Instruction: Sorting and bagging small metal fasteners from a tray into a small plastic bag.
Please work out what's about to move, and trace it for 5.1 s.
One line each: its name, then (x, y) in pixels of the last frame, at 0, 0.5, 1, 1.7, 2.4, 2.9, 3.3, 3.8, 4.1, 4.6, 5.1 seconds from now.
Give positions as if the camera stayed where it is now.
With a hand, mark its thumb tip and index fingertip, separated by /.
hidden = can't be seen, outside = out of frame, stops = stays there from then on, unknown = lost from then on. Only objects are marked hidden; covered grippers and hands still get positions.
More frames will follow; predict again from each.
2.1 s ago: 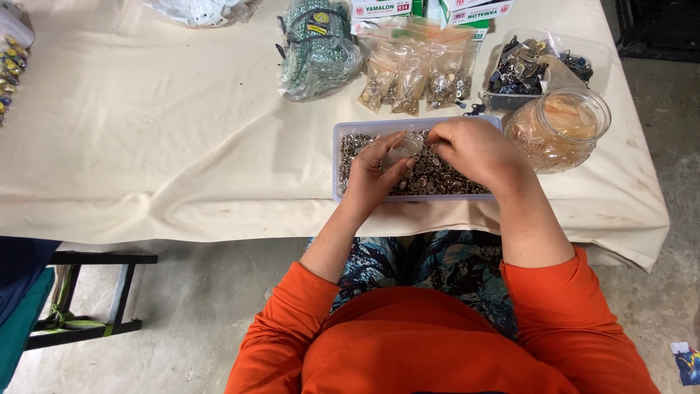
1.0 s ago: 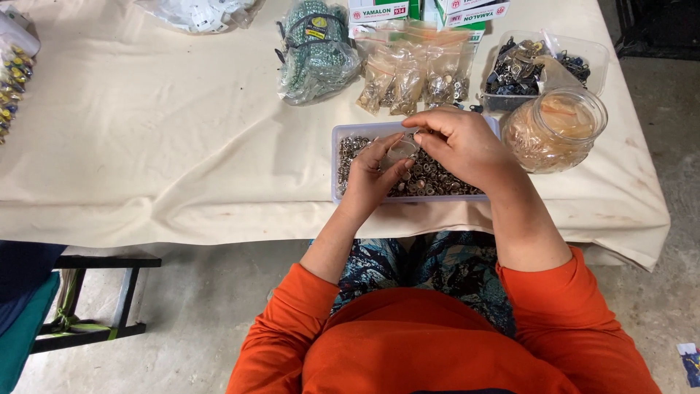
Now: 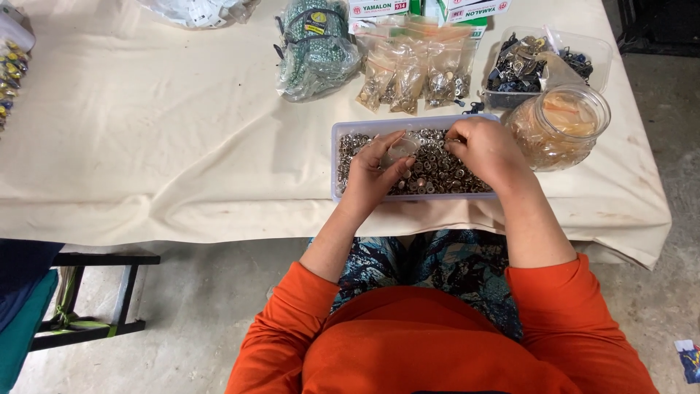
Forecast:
small clear plastic zip bag: (400, 150) (400, 150) (396, 155) (405, 150) (471, 73) (436, 91) stops
small clear plastic zip bag: hidden hidden hidden hidden hidden hidden hidden hidden hidden (603, 106) (439, 159)
left hand: (413, 161)/(404, 132) (413, 161)/(405, 132) (415, 161)/(406, 135) (421, 177)/(402, 115) (443, 223)/(453, 188) (452, 252)/(462, 232) (449, 254)/(461, 228) (448, 257)/(462, 229) (449, 258)/(463, 230) (450, 259)/(464, 232) (438, 179)/(440, 156)
right hand: (450, 146)/(450, 140) (427, 140)/(421, 141) (403, 141)/(399, 141) (416, 133)/(417, 127) (491, 72)/(487, 66) (452, 85)/(445, 74) (480, 94)/(474, 79) (569, 123)/(555, 103) (558, 119)/(558, 120) (629, 108)/(631, 127) (456, 180)/(458, 173)

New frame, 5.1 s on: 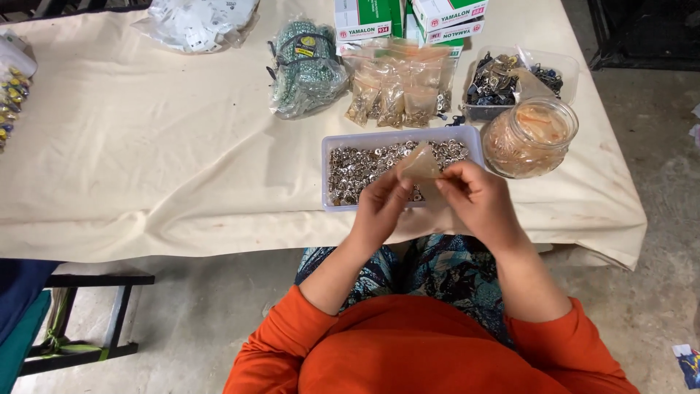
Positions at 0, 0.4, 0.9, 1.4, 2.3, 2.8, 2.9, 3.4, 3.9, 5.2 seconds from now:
small clear plastic zip bag: (419, 166) (407, 183) (406, 201) (408, 241) (403, 247) (358, 157) (370, 160) (386, 163) stops
left hand: (417, 185)/(419, 164) (405, 180)/(403, 181) (412, 204)/(420, 183) (413, 253)/(431, 230) (395, 262)/(416, 235) (371, 173)/(354, 137) (385, 172)/(369, 138) (402, 175)/(389, 141) stops
right hand: (437, 186)/(437, 179) (438, 178)/(441, 155) (419, 204)/(417, 203) (413, 256)/(410, 259) (375, 199)/(352, 197) (424, 164)/(421, 165) (427, 162)/(422, 159) (430, 144)/(420, 137) (410, 144)/(402, 136) (430, 149)/(425, 142)

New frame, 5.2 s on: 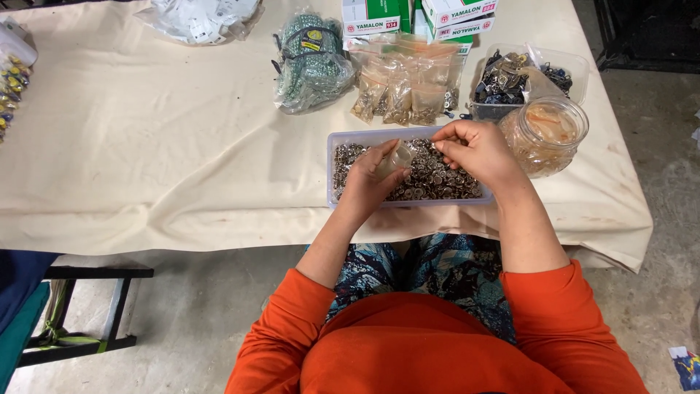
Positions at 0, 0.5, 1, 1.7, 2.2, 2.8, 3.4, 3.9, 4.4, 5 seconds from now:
right hand: (439, 147)/(434, 140) (411, 149)/(404, 144) (418, 162)/(416, 155) (445, 145)/(434, 141) (425, 142)/(412, 137) (413, 149)/(403, 136) (430, 171)/(425, 158) (438, 152)/(429, 149) (429, 145)/(422, 141) (415, 147)/(409, 138)

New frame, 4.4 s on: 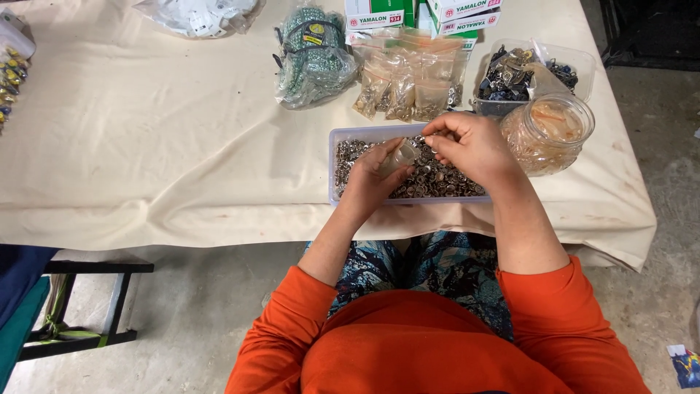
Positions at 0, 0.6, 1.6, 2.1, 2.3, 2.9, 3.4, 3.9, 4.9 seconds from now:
right hand: (433, 142)/(426, 137) (419, 144)/(412, 134) (407, 144)/(398, 142) (426, 169)/(423, 161) (429, 153)/(423, 153) (425, 138)/(418, 132) (415, 143)/(410, 136) (416, 152)/(409, 141) (430, 187)/(428, 166)

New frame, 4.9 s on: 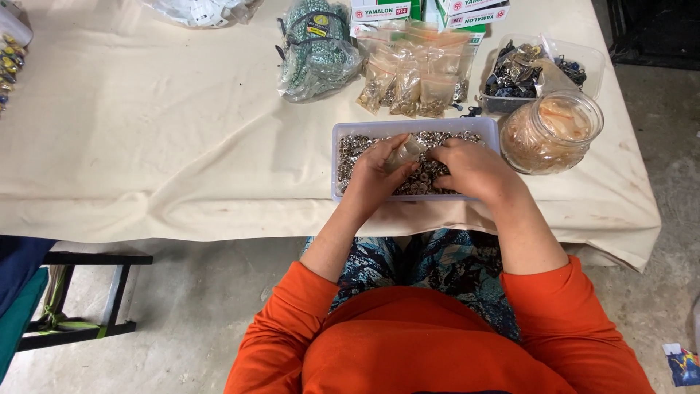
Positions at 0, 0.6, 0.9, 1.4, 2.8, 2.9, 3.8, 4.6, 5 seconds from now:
right hand: (435, 185)/(433, 163) (444, 144)/(439, 139) (429, 141)/(425, 137) (422, 142)/(415, 139) (422, 147)/(419, 138) (421, 144)/(419, 135) (418, 136)/(415, 132) (417, 136)/(411, 135) (427, 177)/(421, 165)

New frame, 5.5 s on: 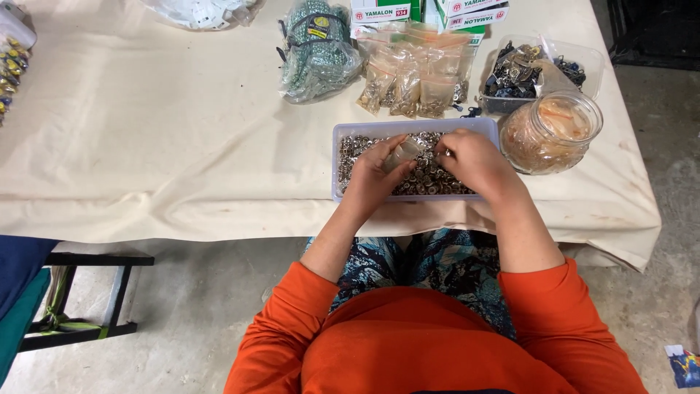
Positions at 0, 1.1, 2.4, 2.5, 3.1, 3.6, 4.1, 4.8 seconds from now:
right hand: (440, 160)/(439, 155) (416, 142)/(411, 138) (435, 140)/(431, 139) (429, 138)/(424, 136) (413, 140)/(412, 137) (435, 169)/(432, 157) (450, 140)/(441, 140) (422, 140)/(414, 134)

